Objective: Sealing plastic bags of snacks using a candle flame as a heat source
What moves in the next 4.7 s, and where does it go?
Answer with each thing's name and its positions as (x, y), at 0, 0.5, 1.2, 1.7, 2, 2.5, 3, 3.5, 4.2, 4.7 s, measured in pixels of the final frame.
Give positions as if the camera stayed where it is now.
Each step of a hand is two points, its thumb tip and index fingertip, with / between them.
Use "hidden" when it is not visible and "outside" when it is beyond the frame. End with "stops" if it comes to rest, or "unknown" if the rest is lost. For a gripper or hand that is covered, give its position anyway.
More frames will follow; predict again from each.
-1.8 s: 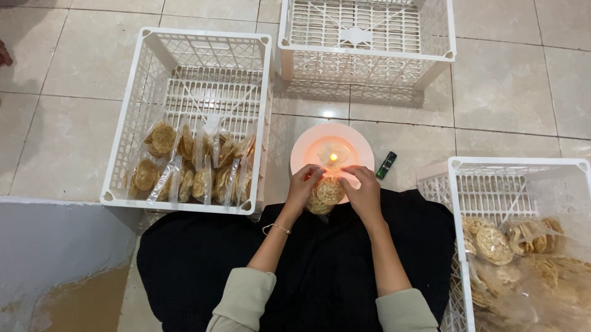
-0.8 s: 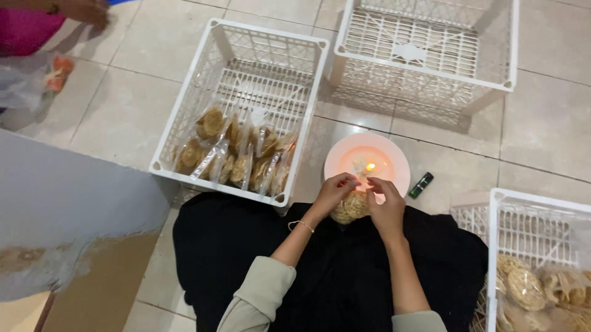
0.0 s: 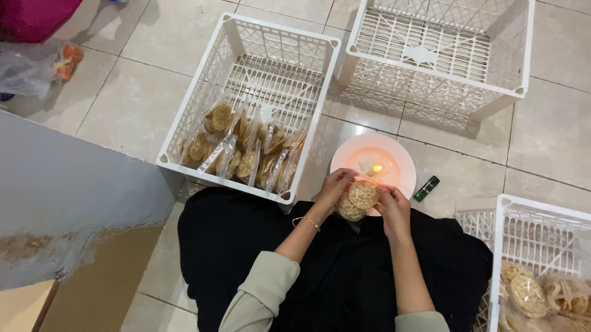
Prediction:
clear bag of round crackers: (357, 199) (362, 201) (364, 202) (365, 200) (366, 200) (367, 200) (369, 201) (371, 202) (374, 204) (376, 206)
left hand: (355, 172)/(357, 171) (366, 187)/(359, 177) (368, 189)/(356, 177) (372, 192)/(356, 174) (371, 191)/(357, 173) (376, 192)/(360, 174) (378, 194)/(364, 175) (379, 196)/(365, 176) (382, 199)/(368, 178) (384, 201)/(370, 180)
right hand: (377, 186)/(377, 186) (381, 185)/(381, 186) (384, 183)/(382, 187) (386, 182)/(383, 188) (387, 181)/(383, 185) (388, 181)/(384, 185) (390, 182)/(387, 187) (393, 184)/(390, 189) (396, 187)/(394, 193) (399, 189)/(396, 197)

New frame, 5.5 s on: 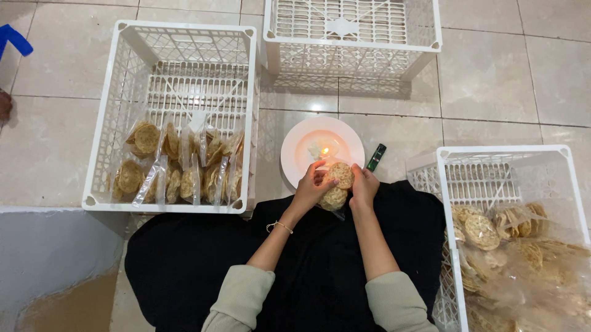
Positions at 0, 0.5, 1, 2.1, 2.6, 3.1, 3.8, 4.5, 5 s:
clear bag of round crackers: (336, 186) (337, 188) (330, 188) (322, 194) (323, 196) (323, 198) (323, 200) stops
left hand: (340, 181)/(325, 162) (341, 182)/(327, 164) (325, 170)/(315, 162) (317, 168)/(316, 168) (323, 170)/(321, 171) (327, 173)/(326, 173) stops
right hand: (353, 163)/(352, 170) (354, 165)/(354, 170) (348, 166)/(348, 170) (331, 176)/(333, 173) (330, 177)/(331, 164) (328, 176)/(333, 159) (329, 175)/(327, 170) (329, 174)/(326, 169) (325, 176)/(326, 177)

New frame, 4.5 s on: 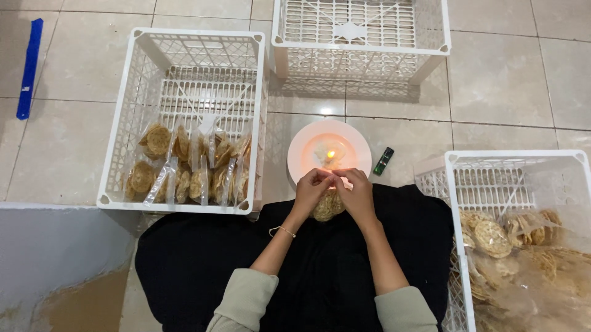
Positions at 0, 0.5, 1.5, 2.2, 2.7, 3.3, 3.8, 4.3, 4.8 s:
clear bag of round crackers: (329, 203) (327, 207) (320, 206) (314, 196) (307, 211) (213, 102) (243, 123) (242, 127) (244, 128)
left hand: (335, 177)/(332, 176) (333, 180)/(328, 176) (327, 183)/(325, 179) (318, 181)/(311, 165) (313, 192)/(313, 185) (213, 104)/(205, 103) (245, 114)/(232, 102) (244, 114)/(240, 116) (249, 117)/(250, 121)
right hand: (336, 177)/(333, 173) (332, 179)/(333, 180) (325, 185)/(327, 183) (325, 192)/(328, 176) (320, 193)/(319, 174) (318, 190)/(313, 178) (311, 193)/(307, 185) stops

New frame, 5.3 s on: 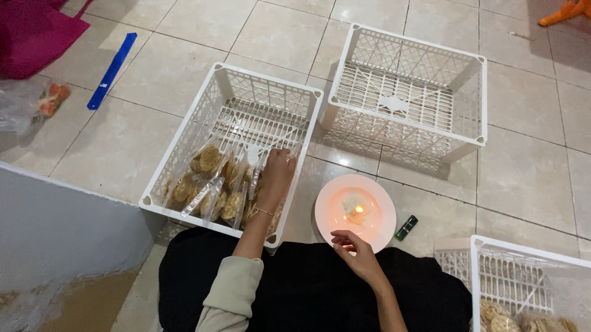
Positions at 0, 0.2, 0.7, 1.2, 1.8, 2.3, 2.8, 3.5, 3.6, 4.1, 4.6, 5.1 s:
clear bag of round crackers: (288, 165) (293, 165) (302, 173) stops
clear bag of stacked round crackers: hidden hidden (563, 323) (563, 323) (563, 323) (522, 331) (536, 277) (369, 294) (391, 304) (415, 326) (400, 305) (330, 251)
left hand: (294, 158)/(290, 152) (299, 160)/(292, 150) (361, 255)/(361, 234) (397, 305)/(399, 286) (408, 302)/(412, 289) (386, 305)/(391, 291) (392, 296)/(397, 284) outside/(470, 327) outside outside outside (372, 261)/(381, 260)
right hand: (335, 245)/(332, 235) (336, 245)/(332, 236) (360, 246)/(366, 254) (513, 321)/(507, 315) outside outside outside outside outside outside outside (428, 287)/(428, 291)

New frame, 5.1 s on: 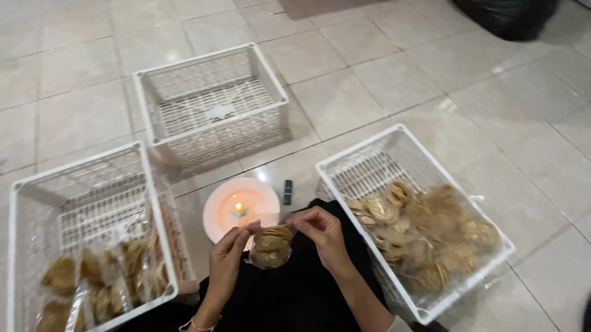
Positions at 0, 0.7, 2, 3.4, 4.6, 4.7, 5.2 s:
left hand: (248, 232)/(258, 226) (237, 240)/(242, 241) (240, 232)/(234, 224) (242, 234)/(237, 222) (236, 237)/(224, 222) (238, 237)/(227, 220) (239, 233)/(234, 224)
right hand: (296, 220)/(298, 223) (270, 225)/(272, 224) (277, 221)/(273, 210) (271, 227)/(272, 204) (275, 221)/(274, 201) (275, 220)/(274, 200) (277, 218)/(274, 209)

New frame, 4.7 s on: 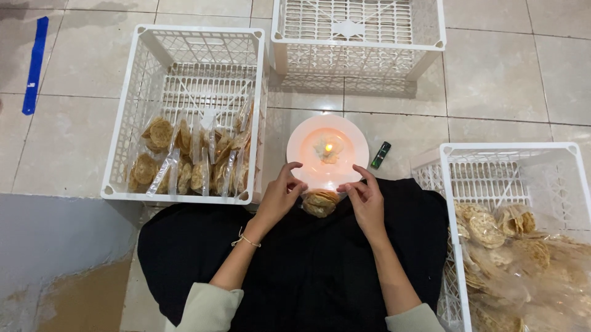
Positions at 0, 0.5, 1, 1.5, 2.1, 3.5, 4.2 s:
left hand: (305, 186)/(300, 165) (307, 183)/(306, 173) (308, 185)/(310, 175) (307, 186)/(308, 184) (304, 184)/(309, 181) (324, 187)/(325, 191) (325, 190)/(324, 192)
right hand: (348, 186)/(355, 165) (349, 184)/(352, 174) (343, 189)/(344, 177) (342, 187)/(343, 183) stops

